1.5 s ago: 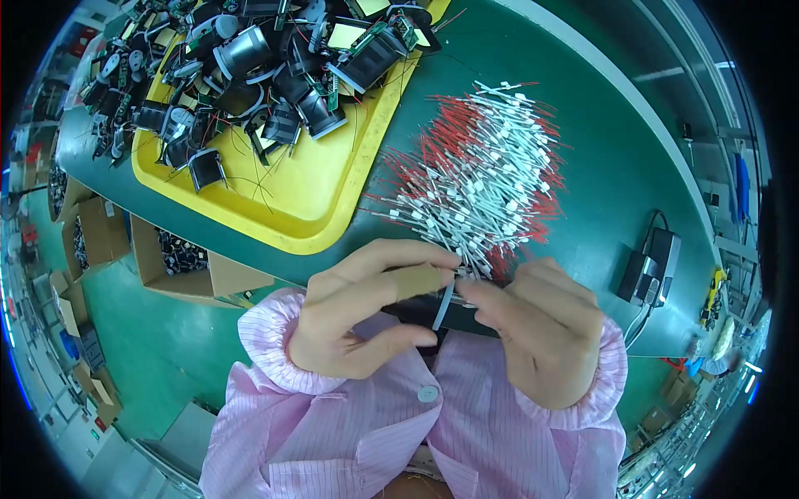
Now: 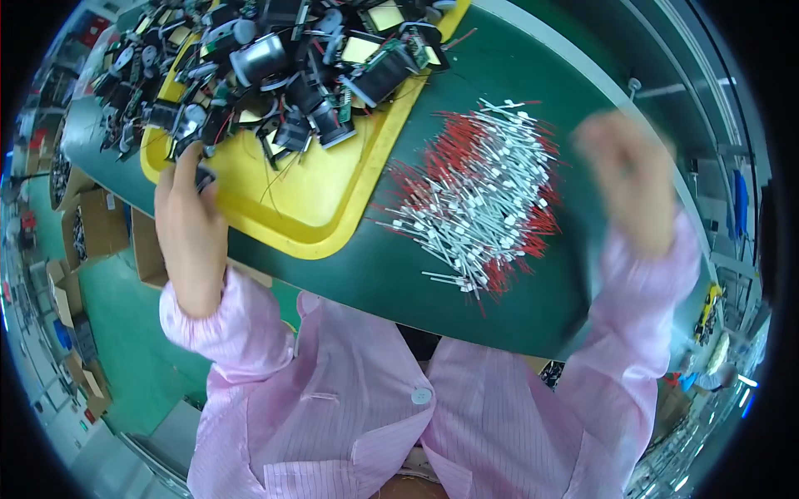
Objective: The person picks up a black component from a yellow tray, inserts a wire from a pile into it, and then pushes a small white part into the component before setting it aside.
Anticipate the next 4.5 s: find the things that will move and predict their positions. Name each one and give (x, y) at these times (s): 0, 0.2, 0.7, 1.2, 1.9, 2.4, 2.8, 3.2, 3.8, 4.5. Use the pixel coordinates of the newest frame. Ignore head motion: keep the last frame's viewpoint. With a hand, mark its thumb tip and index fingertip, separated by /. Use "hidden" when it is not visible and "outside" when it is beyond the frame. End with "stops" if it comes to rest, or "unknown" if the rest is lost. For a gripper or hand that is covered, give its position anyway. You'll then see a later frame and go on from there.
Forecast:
black component with gray end cap: (204, 178) (200, 195) (349, 248) (452, 300) (460, 327) (456, 335) (455, 336) (457, 339) (450, 340) (460, 347)
red and white wire with connector: hidden hidden (540, 269) (533, 304) (561, 312) (551, 360) (543, 363) (534, 370) (530, 365) (520, 363)
left hand: (209, 177)/(200, 148) (193, 209)/(188, 161) (316, 255)/(342, 231) (462, 328)/(476, 316) (460, 337)/(476, 275) (435, 328)/(475, 301) (432, 335)/(469, 307) (437, 332)/(469, 306) (431, 334)/(465, 307) (449, 323)/(465, 304)
right hand: (614, 159)/(618, 154) (471, 305)/(473, 294) (517, 281)/(525, 275) (510, 339)/(523, 297) (511, 322)/(523, 307) (497, 349)/(512, 339) (490, 348)/(510, 340) (492, 348)/(520, 347) (486, 350)/(501, 337) (486, 349)/(493, 339)

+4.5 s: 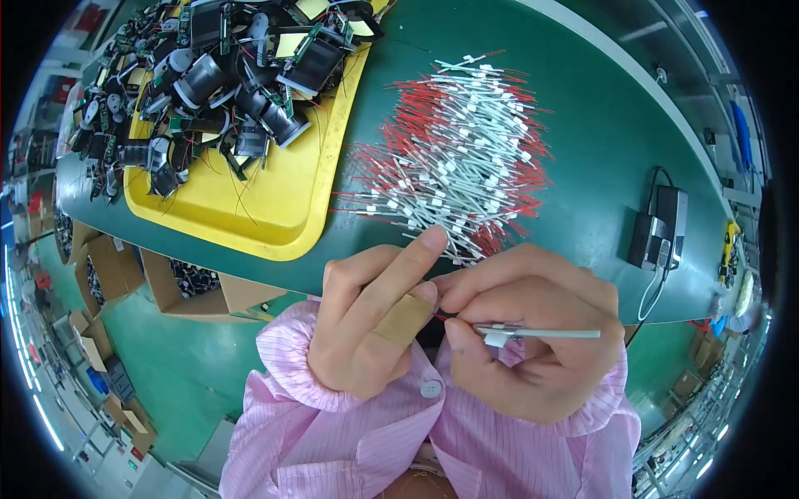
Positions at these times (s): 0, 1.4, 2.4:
black component with gray end cap: (428, 324) (418, 303) outside
red and white wire with connector: (502, 332) (450, 287) hidden
left hand: (425, 300)/(430, 278) (429, 327)/(424, 266) (267, 154)/(291, 115)
right hand: (462, 322)/(463, 310) (479, 294)/(477, 277) (614, 9)/(607, 13)

